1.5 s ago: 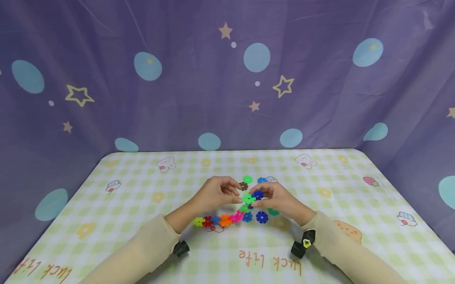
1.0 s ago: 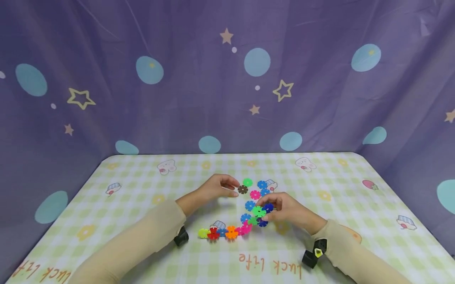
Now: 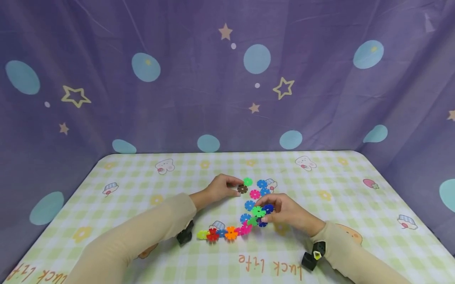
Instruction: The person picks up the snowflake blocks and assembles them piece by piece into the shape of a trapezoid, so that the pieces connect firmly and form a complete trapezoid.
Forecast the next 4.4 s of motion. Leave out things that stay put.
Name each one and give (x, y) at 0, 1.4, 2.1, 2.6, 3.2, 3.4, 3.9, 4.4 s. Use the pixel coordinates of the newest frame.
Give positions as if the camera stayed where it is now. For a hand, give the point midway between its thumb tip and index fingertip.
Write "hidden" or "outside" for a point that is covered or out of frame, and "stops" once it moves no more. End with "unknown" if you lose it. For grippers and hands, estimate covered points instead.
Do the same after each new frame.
brown snowflake block: (242, 189) (238, 187) (246, 205) (247, 205) (248, 204) (248, 204) (250, 207) (251, 208)
left hand: (237, 189) (233, 187) (238, 207) (240, 206) (242, 207) (243, 206) (244, 208) (245, 210)
right hand: (253, 212) (253, 206) (252, 205) (252, 204) (252, 203) (252, 203) (252, 207) (252, 207)

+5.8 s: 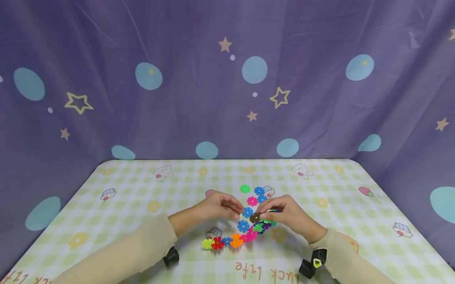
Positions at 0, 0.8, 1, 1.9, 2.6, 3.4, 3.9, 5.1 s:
light blue snowflake block: (243, 226) (244, 225) (244, 225) (240, 206) (245, 214) stops
left hand: (236, 213) (239, 226) (240, 226) (235, 206) (239, 214) (241, 214) stops

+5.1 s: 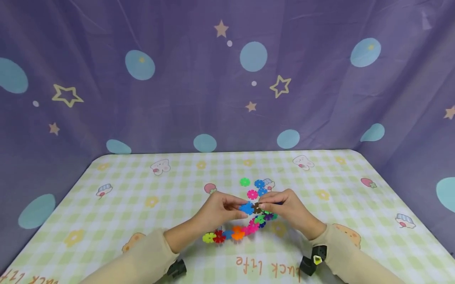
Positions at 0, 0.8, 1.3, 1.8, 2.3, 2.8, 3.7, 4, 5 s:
multicolored snowflake block chain: (250, 229) (251, 228) (250, 228) (250, 228) (249, 228) (253, 234) (251, 238) (251, 238) (254, 235)
brown snowflake block: (257, 208) (256, 208) (257, 210) (259, 212) (259, 211) (262, 214) (261, 217) (261, 217) (263, 214)
light blue snowflake block: (247, 208) (247, 209) (247, 210) (249, 214) (250, 212) (252, 217) (251, 221) (252, 221) (254, 216)
left hand: (243, 209) (242, 210) (240, 211) (241, 213) (239, 210) (236, 201) (243, 207) (243, 207) (241, 201)
right hand: (253, 206) (252, 208) (249, 210) (246, 215) (245, 215) (249, 218) (248, 222) (248, 222) (251, 218)

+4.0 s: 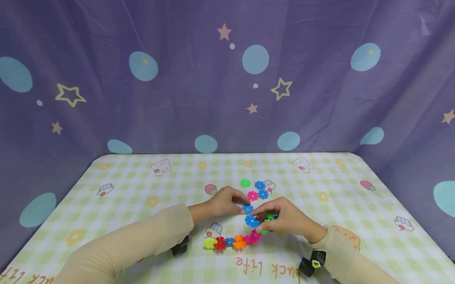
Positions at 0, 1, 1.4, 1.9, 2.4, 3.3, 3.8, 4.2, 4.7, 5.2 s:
multicolored snowflake block chain: (252, 238) (255, 235) (256, 234) (256, 232) stops
brown snowflake block: (262, 218) (264, 215) (265, 213) (265, 211) stops
light blue snowflake block: (252, 222) (255, 217) (256, 216) (255, 213) stops
light blue snowflake block: (248, 209) (246, 202) (241, 202) (238, 201) (243, 208) (244, 209) (246, 209) stops
left hand: (243, 208) (242, 202) (238, 203) (235, 201) (239, 207) (240, 208) (243, 209) stops
right hand: (249, 222) (251, 218) (252, 217) stops

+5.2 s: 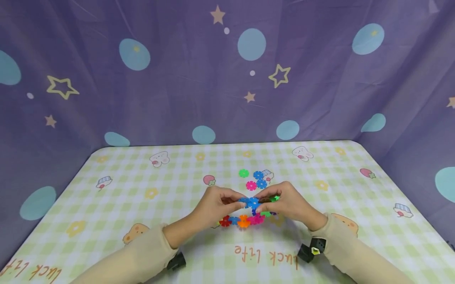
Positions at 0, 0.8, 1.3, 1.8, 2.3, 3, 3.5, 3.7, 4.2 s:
left hand: (241, 203) (238, 203) (239, 203) (240, 205) (240, 205) (237, 175) stops

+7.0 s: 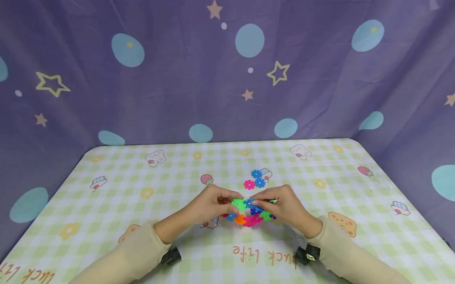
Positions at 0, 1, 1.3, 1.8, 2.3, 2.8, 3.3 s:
multicolored snowflake block chain: (252, 220) (252, 229) (252, 230) (254, 231) stops
light blue snowflake block: hidden (259, 214) (258, 214) (261, 212) (262, 216) (269, 223) (269, 222)
light blue snowflake block: (249, 203) (250, 210) (250, 211) (254, 211) (255, 215) (262, 221) (263, 221)
bright green snowflake block: (239, 204) (241, 210) (241, 211) (244, 213) (246, 218) (252, 224) (253, 223)
left hand: (236, 205) (236, 212) (234, 214) (237, 214) (231, 193) (246, 201) (251, 210)
right hand: (246, 203) (246, 209) (245, 210) (240, 215) (241, 219) (249, 224) (249, 223)

